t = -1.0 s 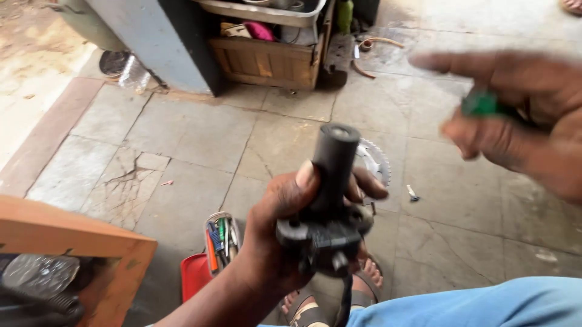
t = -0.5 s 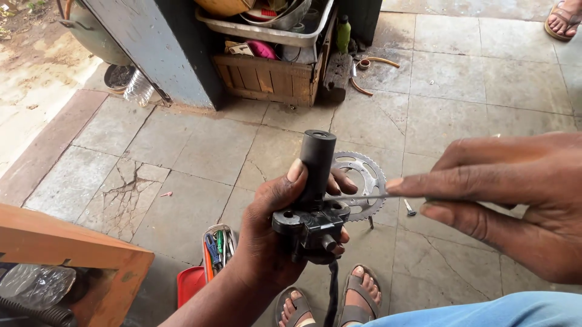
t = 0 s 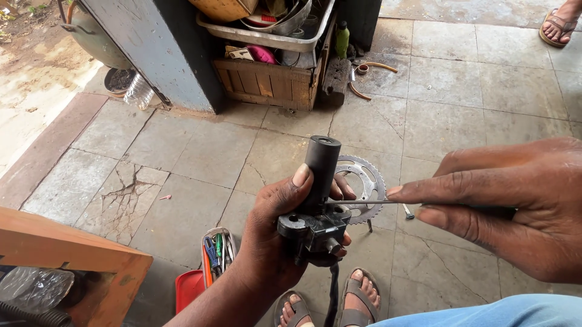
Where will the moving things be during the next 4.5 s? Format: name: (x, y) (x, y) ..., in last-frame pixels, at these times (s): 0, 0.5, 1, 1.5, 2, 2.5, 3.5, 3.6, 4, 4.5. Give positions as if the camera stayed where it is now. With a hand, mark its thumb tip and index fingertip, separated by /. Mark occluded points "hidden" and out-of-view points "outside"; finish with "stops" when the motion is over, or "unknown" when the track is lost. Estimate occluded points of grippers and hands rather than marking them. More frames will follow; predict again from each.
ignition switch assembly with cable: (316, 232) (316, 240) (326, 253) (331, 259) (333, 273) (342, 296) (331, 248) (331, 256) (337, 244) (339, 238)
black cylindrical plastic cover: (320, 170) (327, 180) (346, 198) (360, 208) (374, 226) (392, 259) (358, 204) (361, 210) (351, 198) (343, 193)
green-handled screwdriver: (420, 203) (421, 214) (428, 240) (427, 263) (432, 262) (438, 276) (397, 267) (416, 268) (432, 265) (387, 255)
left hand: (297, 172)/(337, 189) (307, 177)/(345, 203) (328, 193)/(354, 230) (343, 201)/(357, 235) (357, 219)/(365, 257) (375, 247)/(370, 274) (351, 202)/(353, 237) (349, 204)/(350, 236) (329, 182)/(355, 221) (326, 184)/(336, 223)
right hand: (437, 218)/(404, 200) (434, 222)/(413, 214) (435, 256)/(414, 240) (438, 278)/(422, 248) (445, 278)/(423, 265) (447, 298)/(431, 286) (419, 305)/(399, 265) (426, 290)/(402, 259) (442, 287)/(423, 257) (394, 281)/(385, 249)

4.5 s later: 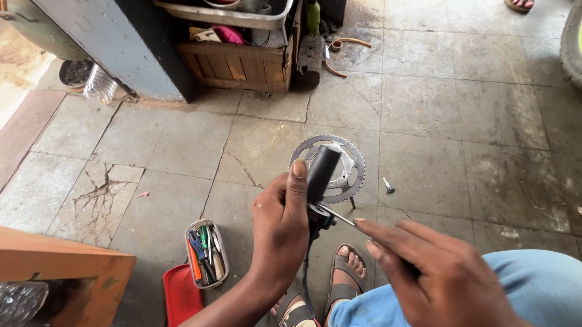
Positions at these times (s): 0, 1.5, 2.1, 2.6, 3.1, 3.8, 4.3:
ignition switch assembly with cable: (317, 219) (315, 226) (318, 220) (316, 226) (324, 242) (292, 209) (279, 198)
black cylindrical plastic cover: (320, 174) (322, 179) (316, 171) (338, 160) (562, 88) (404, 235) (404, 235)
green-handled screwdriver: (366, 232) (382, 241) (356, 237) (447, 224) outside (453, 246) (416, 224)
left hand: (300, 165)/(314, 204) (285, 175)/(313, 179) (301, 175)/(311, 184) (304, 175)/(310, 158) (314, 179)/(341, 200) (288, 154)/(302, 189) (287, 156)/(281, 166)
right hand: (374, 256)/(364, 225) (388, 260)/(367, 231) (363, 259)/(357, 227) (412, 218)/(411, 205) outside/(567, 123) (443, 245)/(446, 246) (441, 197)/(438, 193)

